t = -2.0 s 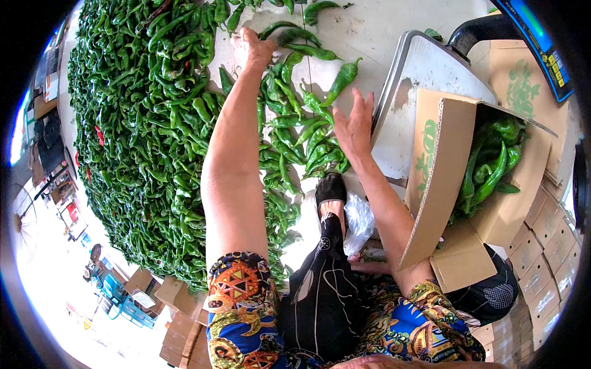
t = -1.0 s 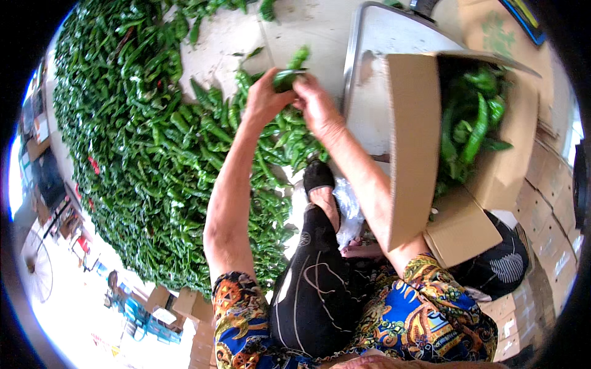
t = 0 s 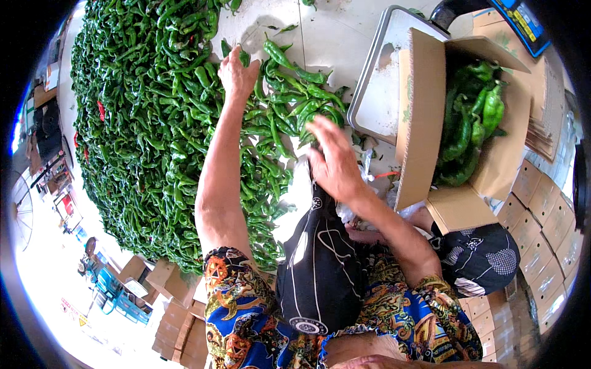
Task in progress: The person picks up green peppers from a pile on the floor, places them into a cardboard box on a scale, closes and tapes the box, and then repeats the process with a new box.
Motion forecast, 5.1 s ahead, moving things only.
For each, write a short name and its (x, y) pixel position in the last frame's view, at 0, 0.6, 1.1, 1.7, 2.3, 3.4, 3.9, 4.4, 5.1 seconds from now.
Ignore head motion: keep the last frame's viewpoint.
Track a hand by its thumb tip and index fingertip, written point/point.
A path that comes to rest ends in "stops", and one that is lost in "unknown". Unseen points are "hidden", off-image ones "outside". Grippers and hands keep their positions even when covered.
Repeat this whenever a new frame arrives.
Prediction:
handful of green peppers: (279, 55) (279, 55) (288, 69) (292, 60) (358, 113) (460, 166) stops
handful of green peppers: hidden hidden hidden hidden hidden (321, 115) (279, 99) (272, 83) (468, 111)
curved green pepper: hidden hidden hidden hidden hidden hidden (335, 107) (331, 188) (447, 87)
left hand: (259, 60)/(236, 44) (251, 68)/(239, 68) (288, 80)/(258, 56) (290, 79)/(282, 68) (338, 149)/(313, 61) (312, 126)/(311, 106) (287, 106)/(275, 96) (290, 99)/(281, 86) (257, 57)/(233, 48)
right hand: (309, 150)/(311, 120) (324, 109)/(322, 73) (318, 109)/(322, 92) (291, 80)/(298, 59) (340, 157)/(380, 87) (339, 149)/(346, 134) (331, 122)/(339, 129) (341, 198)/(343, 182) (511, 173)/(521, 154)

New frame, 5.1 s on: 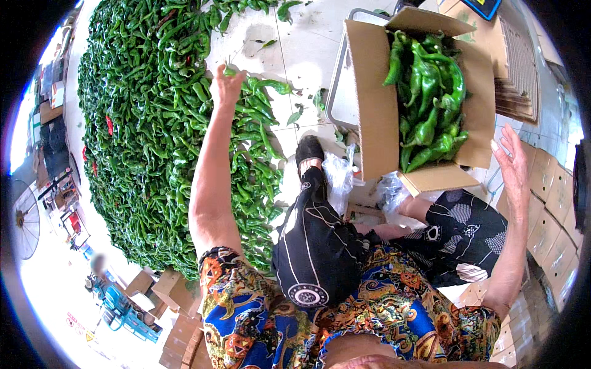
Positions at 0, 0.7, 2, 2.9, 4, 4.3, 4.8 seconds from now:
open cardboard box: (423, 103) (423, 103) (423, 103) (423, 103) (419, 115) (417, 114) (414, 86)
handful of green peppers: (254, 88) (262, 85) (444, 107) (429, 96) (429, 96) hidden hidden
left hand: (246, 71)/(225, 65) (276, 85)/(238, 80) (470, 137)/(452, 62) (362, 85)/(349, 67) (367, 103)/(360, 88) (373, 97)/(362, 89) (363, 66)/(349, 61)
right hand: (496, 144)/(504, 124) (486, 157)/(483, 138) (482, 152)/(496, 127) (483, 144)/(499, 122) (466, 148)/(466, 149) (463, 136)/(467, 145) (467, 118)/(469, 135)

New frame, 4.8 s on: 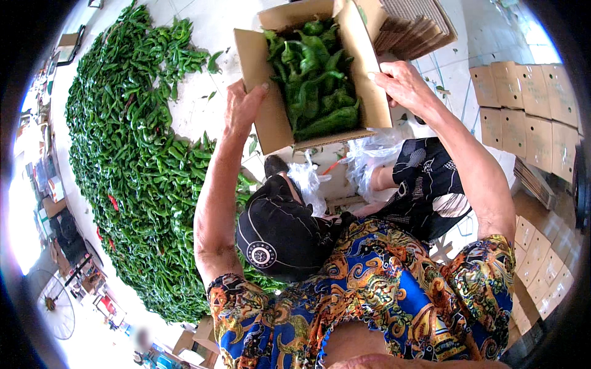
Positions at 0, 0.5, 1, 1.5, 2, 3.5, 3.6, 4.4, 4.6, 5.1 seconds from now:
open cardboard box: (312, 78) (305, 89) (309, 85) (316, 93) (319, 91) (320, 94) (320, 94) (323, 90) stops
left hand: (266, 85)/(260, 86) (250, 87)/(229, 71) (258, 82)/(250, 77) (270, 68)/(250, 39) (303, 117)/(308, 102) (283, 126)/(282, 105) (282, 128)/(282, 107) (326, 50)/(314, 33) (317, 69)/(316, 44) (308, 70)/(313, 51)
right hand: (371, 76)/(384, 89) (364, 88)/(376, 96) (368, 85)/(383, 98) (367, 101)/(379, 102) (370, 110)/(383, 105) (377, 101)/(386, 95) (377, 101)/(386, 95) (378, 106)/(383, 99) (384, 101)/(388, 95) (380, 96)/(389, 92)

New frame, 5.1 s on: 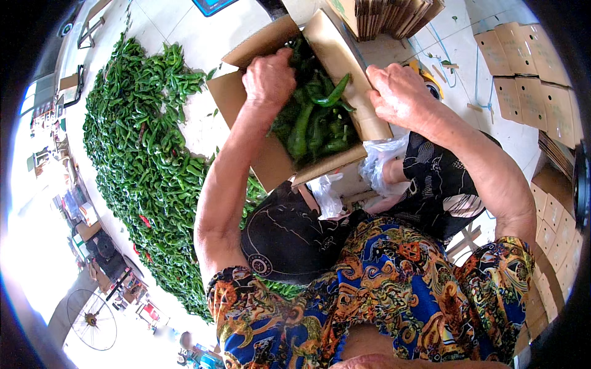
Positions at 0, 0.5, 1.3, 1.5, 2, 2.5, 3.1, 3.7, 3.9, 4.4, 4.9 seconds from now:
open cardboard box: (305, 100) (298, 103) (299, 110) (299, 110) (299, 110) (299, 110) (305, 97) (298, 80) (297, 77) (313, 95) (319, 99)
long green pepper: hidden hidden hidden hidden (217, 171) (191, 166) (321, 91) stops
left hand: (295, 75)/(296, 54) (322, 112)/(318, 86) (199, 146)/(196, 139) (248, 175)/(243, 178) (235, 175)/(229, 167) (198, 166)/(195, 164) (254, 107)/(229, 90) (259, 109)/(258, 110) (261, 108)/(258, 108) (264, 120)/(263, 117) (293, 116)/(283, 97)
right hand: (370, 91)/(379, 84) (363, 101)/(369, 90) (375, 84)/(383, 73) (389, 73)/(389, 58) (399, 59)/(393, 46) (376, 69)/(384, 57) (356, 81)/(371, 64) (346, 74)/(366, 73) (348, 70)/(364, 71) (367, 81)/(383, 86) (365, 79)/(379, 70)

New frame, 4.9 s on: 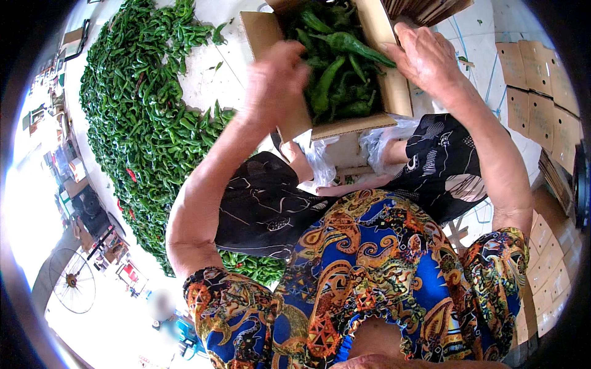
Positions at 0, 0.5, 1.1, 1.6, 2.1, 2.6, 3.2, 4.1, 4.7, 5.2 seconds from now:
long green pepper: (356, 47) (356, 44) (354, 42) (359, 23) hidden hidden hidden (363, 43) stops
large tapered green pepper: (324, 86) (307, 68) (313, 90) stops
left hand: (304, 71)/(297, 51) (316, 75)/(305, 79) (318, 33)/(313, 11) (297, 26)/(289, 22) (300, 20)/(302, 7) (324, 29)/(318, 6) (336, 40)/(335, 17) (312, 5)/outside (336, 51)/(326, 19) (354, 92)/(331, 24)
right hand: (385, 49)/(401, 44) (379, 64)/(379, 61) (367, 75)/(364, 48) (365, 70)/(358, 31) (363, 44)/(354, 18) (339, 50)/(339, 22) (341, 59)/(343, 25) (385, 116)/(373, 89) (382, 110)/(383, 103) (379, 110)/(382, 87)

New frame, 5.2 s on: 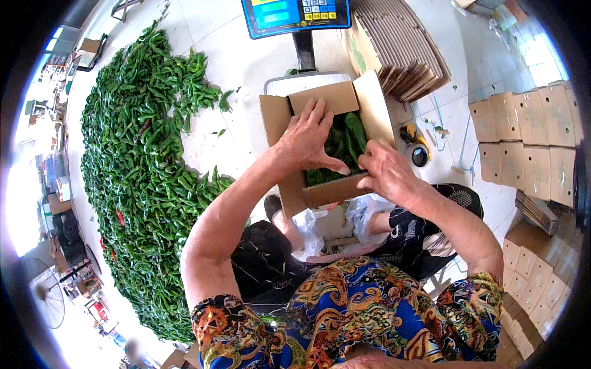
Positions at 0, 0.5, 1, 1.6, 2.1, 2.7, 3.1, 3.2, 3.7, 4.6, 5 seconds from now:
open cardboard box: (328, 143) (328, 143) (328, 143) (328, 143) (328, 143) (328, 143) (328, 143) (328, 143) (333, 143) (322, 143) (314, 146)
small green pepper: hidden hidden hidden (362, 173) (370, 137) (390, 120) (279, 101) (259, 99) (205, 141) stops
right hand: (364, 187)/(367, 167) (364, 227)/(348, 183) (369, 230)/(351, 192) (373, 172)/(369, 161) (390, 150)/(393, 149) (402, 151)/(413, 123) (374, 223)/(377, 212) (369, 244)/(371, 234) (358, 216)/(352, 195) (374, 137)/(373, 130) (340, 128)/(336, 78)

